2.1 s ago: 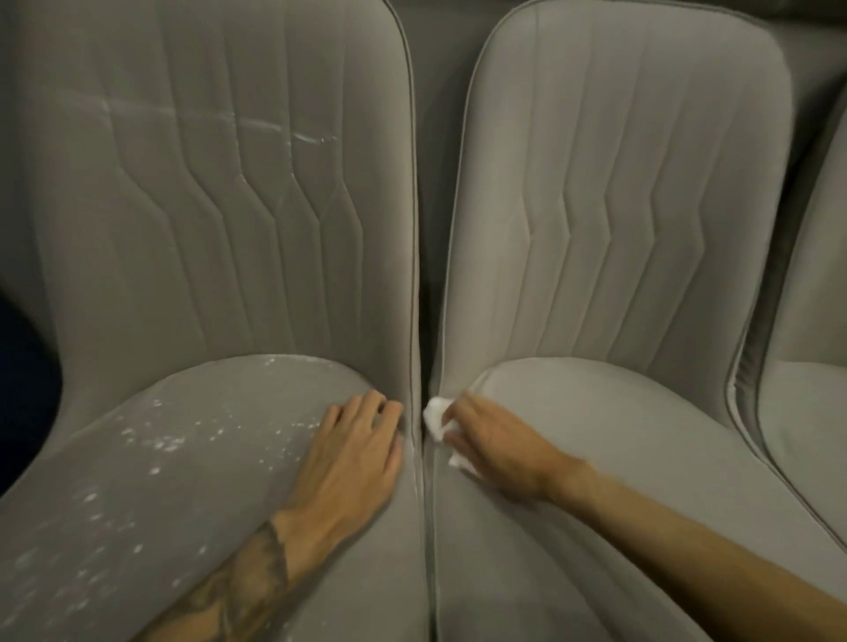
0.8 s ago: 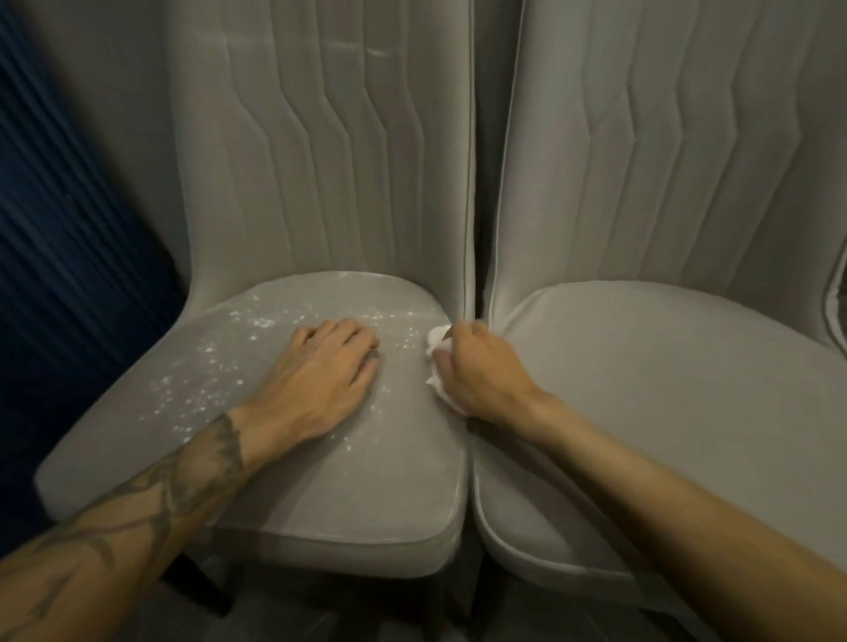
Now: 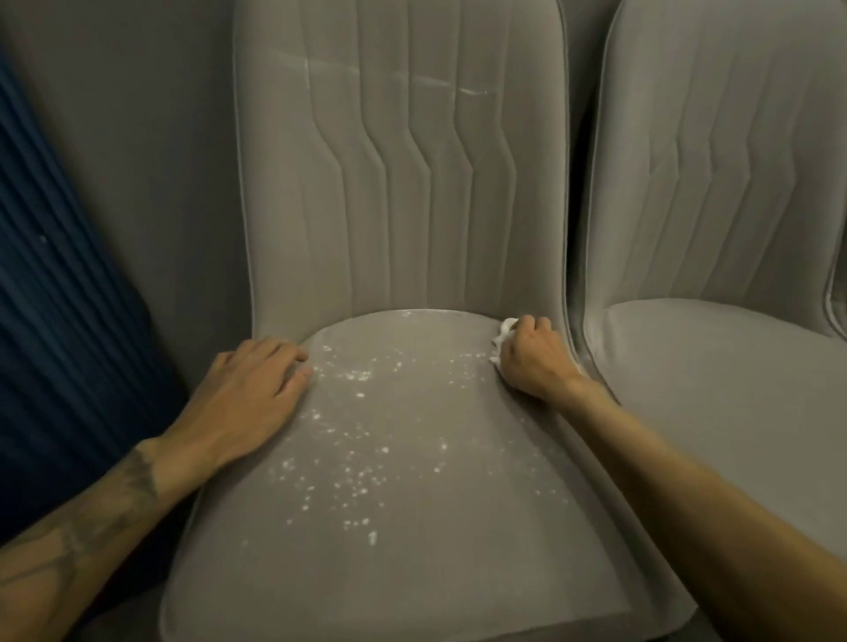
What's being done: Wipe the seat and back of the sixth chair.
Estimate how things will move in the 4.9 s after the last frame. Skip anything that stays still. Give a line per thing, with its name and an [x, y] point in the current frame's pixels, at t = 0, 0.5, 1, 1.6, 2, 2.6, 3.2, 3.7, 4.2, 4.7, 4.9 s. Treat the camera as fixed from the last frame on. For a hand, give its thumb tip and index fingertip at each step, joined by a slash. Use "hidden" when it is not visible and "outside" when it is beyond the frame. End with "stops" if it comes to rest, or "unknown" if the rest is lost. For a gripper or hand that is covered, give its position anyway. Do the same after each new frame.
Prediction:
crumpled white wiping cloth: [503, 339] [462, 332] [444, 343] [478, 330] [451, 338] [474, 352] [483, 401] [530, 385] [547, 407] [522, 448] [524, 454]
right hand: [492, 348]/[519, 336] [458, 347]/[475, 335] [453, 354]/[465, 344] [476, 346]/[493, 332] [454, 348]/[467, 336] [478, 369]/[488, 356] [493, 420]/[490, 408] [532, 409]/[538, 396] [547, 429]/[560, 421] [523, 484]/[521, 468] [521, 491]/[527, 473]

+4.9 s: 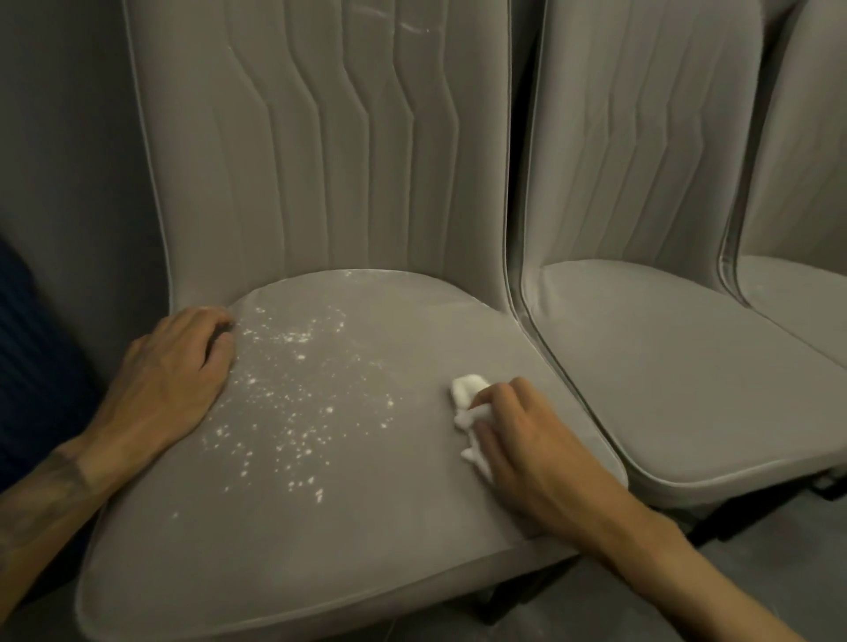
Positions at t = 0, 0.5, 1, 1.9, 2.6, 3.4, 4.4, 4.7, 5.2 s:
crumpled white wiping cloth: [468, 402] [464, 373] [423, 323] [416, 283] [379, 283] [301, 305] [301, 319] [266, 307] [218, 338]
left hand: [228, 331]/[236, 330] [223, 331]/[234, 331] [223, 328]/[235, 332] [223, 325]/[236, 329] [220, 327]/[237, 330] [224, 328]/[240, 330] [222, 328]/[236, 330] [188, 322]/[196, 311] [147, 375]/[168, 378]
right hand: [467, 436]/[472, 420] [462, 402]/[472, 382] [415, 338]/[427, 326] [402, 289]/[428, 279] [387, 286]/[395, 276] [326, 313]/[331, 310] [312, 325]/[319, 315] [285, 318]/[290, 316] [235, 337]/[248, 337]

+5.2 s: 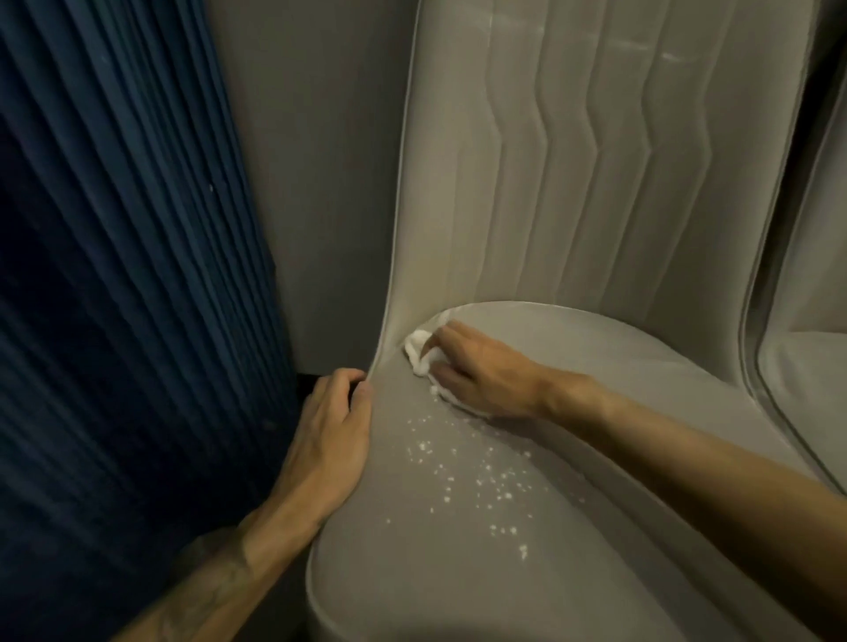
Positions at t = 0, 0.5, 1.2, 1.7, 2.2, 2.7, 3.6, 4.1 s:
crumpled white wiping cloth: [420, 352] [412, 363] [487, 375] [494, 424] [499, 458] [532, 474] [520, 422] [468, 369]
left hand: [364, 375]/[374, 380] [360, 379]/[372, 388] [365, 375]/[377, 394] [364, 374]/[375, 392] [368, 376]/[376, 399] [370, 378]/[375, 399] [368, 378]/[371, 406] [375, 373]/[372, 394]
right hand: [435, 355]/[444, 356] [426, 367]/[427, 363] [501, 389]/[500, 377] [508, 449]/[506, 438] [505, 506]/[514, 485] [528, 517]/[541, 499] [517, 448]/[528, 438] [470, 384]/[480, 376]

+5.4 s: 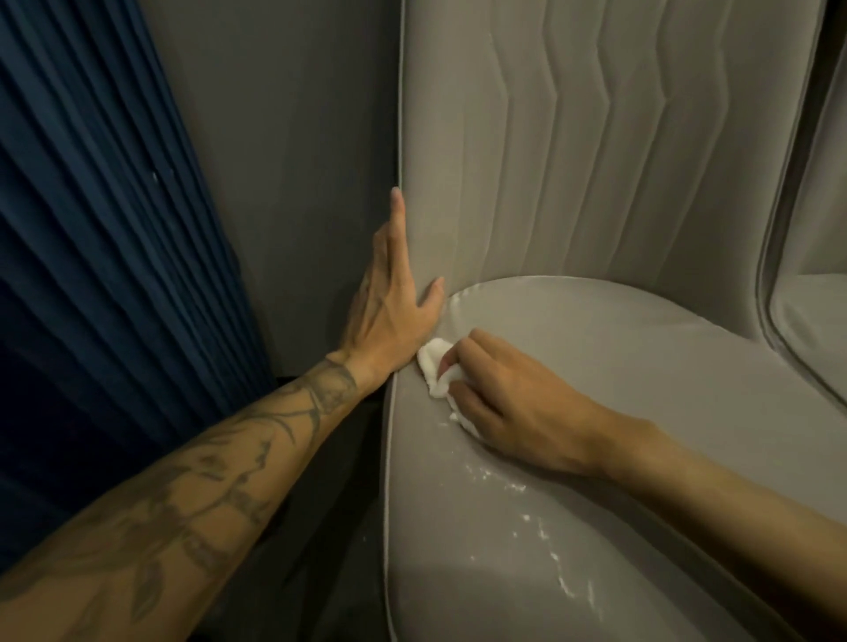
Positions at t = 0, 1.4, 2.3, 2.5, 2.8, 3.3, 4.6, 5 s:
crumpled white wiping cloth: [438, 368] [437, 387] [520, 437] [509, 525] [519, 574] [567, 598] outside [364, 566]
left hand: [440, 280]/[390, 192] [433, 291]/[391, 204] [435, 329]/[398, 247] [434, 330]/[398, 251] [435, 329]/[400, 253] [434, 333]/[398, 254] [435, 331]/[398, 254] [431, 326]/[398, 254]
right hand: [451, 379]/[453, 375] [456, 395]/[453, 390] [537, 461]/[535, 455] [540, 562]/[524, 548] outside/[523, 614] outside/[568, 633] outside [396, 567]/[391, 562]

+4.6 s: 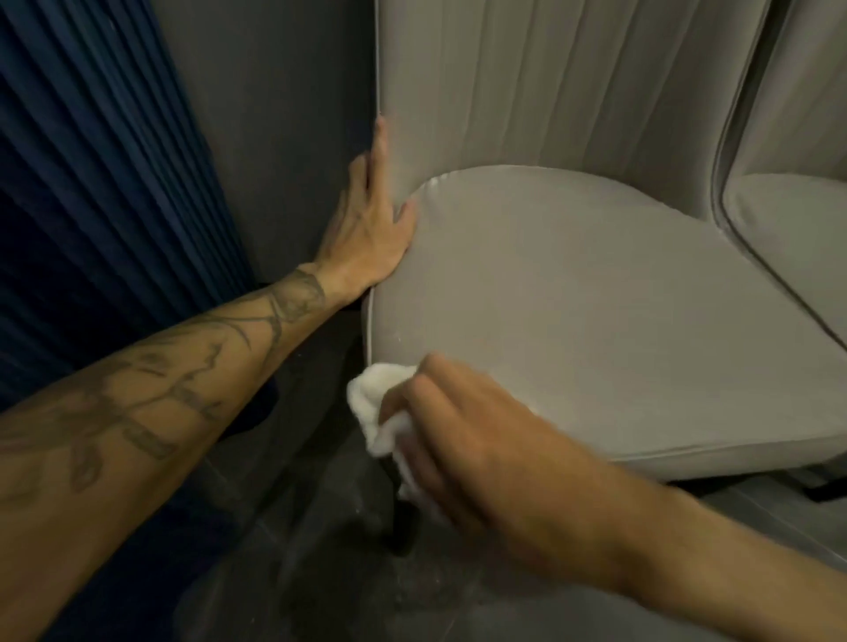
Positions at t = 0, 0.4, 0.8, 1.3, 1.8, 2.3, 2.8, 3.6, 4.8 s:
crumpled white wiping cloth: [377, 408] [353, 362] [365, 425] [521, 421] [565, 411] [666, 392] [700, 377] [721, 351] [610, 177]
left hand: [414, 202]/[377, 120] [411, 196]/[377, 121] [414, 196]/[377, 120] [415, 194]/[376, 119] [417, 194]/[377, 120] [418, 194]/[382, 120] [423, 198]/[380, 122] [422, 200]/[382, 134] [422, 186]/[381, 135]
right hand: [401, 443]/[400, 427] [380, 360]/[376, 362] [396, 436]/[400, 430] [527, 462]/[529, 443] [567, 446]/[574, 422] [667, 425]/[666, 410] [696, 413]/[698, 400] [734, 378]/[737, 377] [614, 198]/[619, 188]

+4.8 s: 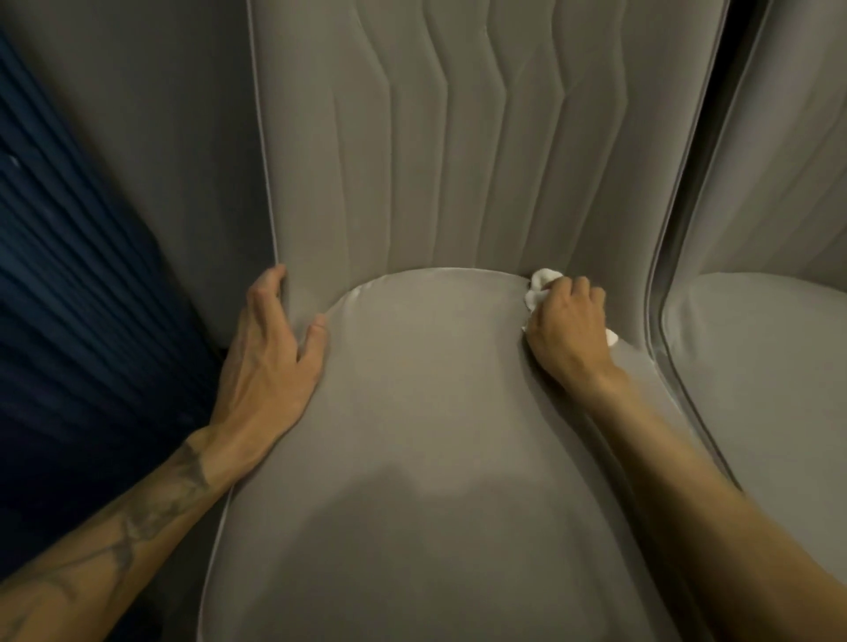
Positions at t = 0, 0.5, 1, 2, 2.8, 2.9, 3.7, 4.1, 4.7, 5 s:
crumpled white wiping cloth: [543, 289] [478, 271] [504, 287] [412, 271] [357, 284] [348, 293] [312, 337] [319, 336] [421, 269] [370, 283]
left hand: [319, 319]/[278, 268] [308, 370]/[275, 317] [307, 391]/[285, 348] [304, 393]/[281, 353] [304, 394]/[286, 358] [304, 392]/[286, 360] [299, 423]/[278, 398] [299, 423]/[273, 403] [296, 423]/[259, 385] [294, 417]/[259, 382]
right hand: [546, 312]/[554, 299] [473, 296]/[484, 278] [459, 296]/[458, 289] [421, 292]/[414, 283] [374, 307]/[367, 296] [367, 316]/[358, 302] [351, 354]/[334, 337] [343, 342]/[336, 333] [438, 296]/[441, 283] [386, 300]/[390, 289]

